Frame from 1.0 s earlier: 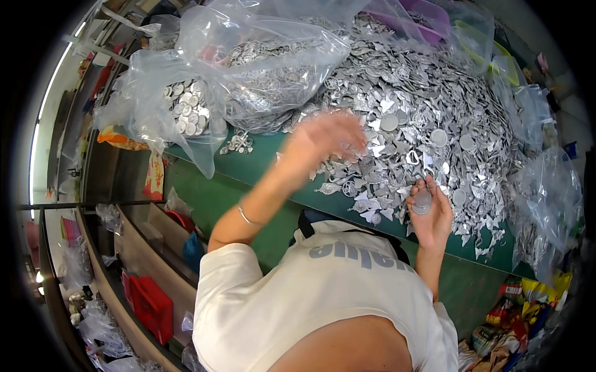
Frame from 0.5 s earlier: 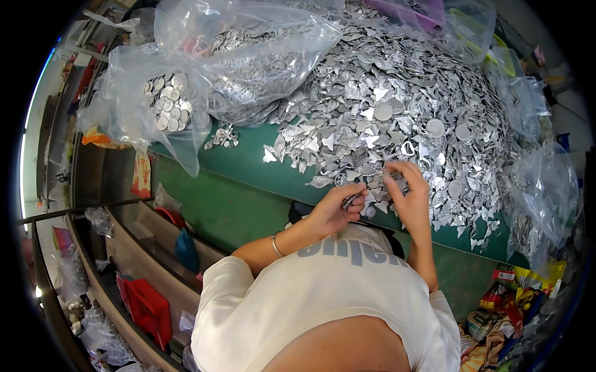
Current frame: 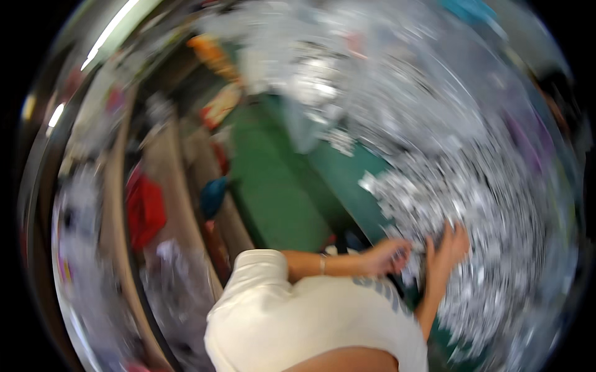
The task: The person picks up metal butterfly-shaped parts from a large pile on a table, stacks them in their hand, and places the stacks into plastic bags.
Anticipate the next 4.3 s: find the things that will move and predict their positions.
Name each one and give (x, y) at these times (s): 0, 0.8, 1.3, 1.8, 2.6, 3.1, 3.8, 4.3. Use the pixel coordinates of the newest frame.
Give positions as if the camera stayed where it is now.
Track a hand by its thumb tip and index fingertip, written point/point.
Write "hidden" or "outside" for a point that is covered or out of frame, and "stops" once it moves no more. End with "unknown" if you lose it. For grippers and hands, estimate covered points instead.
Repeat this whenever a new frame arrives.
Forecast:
stack of round metal medallions: (398, 255) (380, 229) (368, 212) (352, 231) (355, 231) (356, 230) (360, 231) (362, 233)
left hand: (409, 242)/(404, 254) (380, 203)/(383, 194) (359, 199)/(379, 197) (360, 211)/(360, 229) (362, 215)/(362, 231) (363, 216)/(367, 227) (370, 217)/(376, 222) (373, 220)/(379, 223)
right hand: (431, 236)/(448, 222) (439, 234)/(451, 226) (446, 245)/(451, 247) (444, 242)/(452, 236) (414, 236)/(423, 228) (402, 235)/(410, 227) (432, 223)/(450, 213) (418, 221)/(441, 210)

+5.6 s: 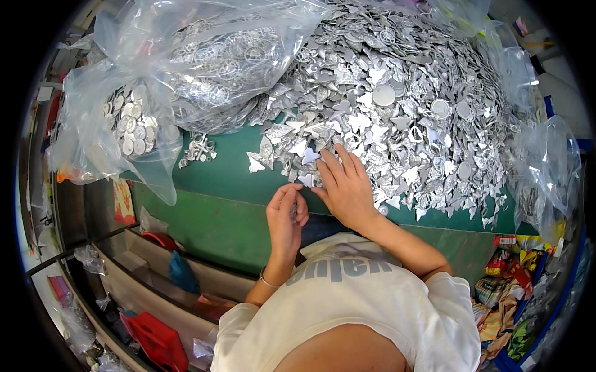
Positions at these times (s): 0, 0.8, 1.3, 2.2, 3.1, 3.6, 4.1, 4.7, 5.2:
stack of round metal medallions: (293, 212) (301, 212) (306, 213) (342, 216) (368, 216) (359, 200) (349, 162) (425, 203) (423, 169)
round openwork metal pendant: hidden hidden hidden hidden (384, 203) (376, 188) hidden hidden hidden
round metal disc: hidden hidden hidden hidden hidden hidden hidden (446, 184) (440, 128)
left hand: (292, 189)/(301, 188) (302, 193)/(310, 190) (324, 202)/(329, 196) (361, 211)/(368, 205) (383, 212)/(385, 186) (374, 189)/(378, 171) (368, 151)/(372, 136) (441, 187)/(443, 185) (436, 147)/(427, 128)
right hand: (317, 191)/(323, 163) (375, 190)/(374, 181) (402, 192)/(404, 180) (394, 193)/(402, 184) (429, 179)/(442, 162) (453, 172)/(459, 165) (434, 179)/(445, 170) (451, 188)/(457, 186) (457, 173)/(473, 166)

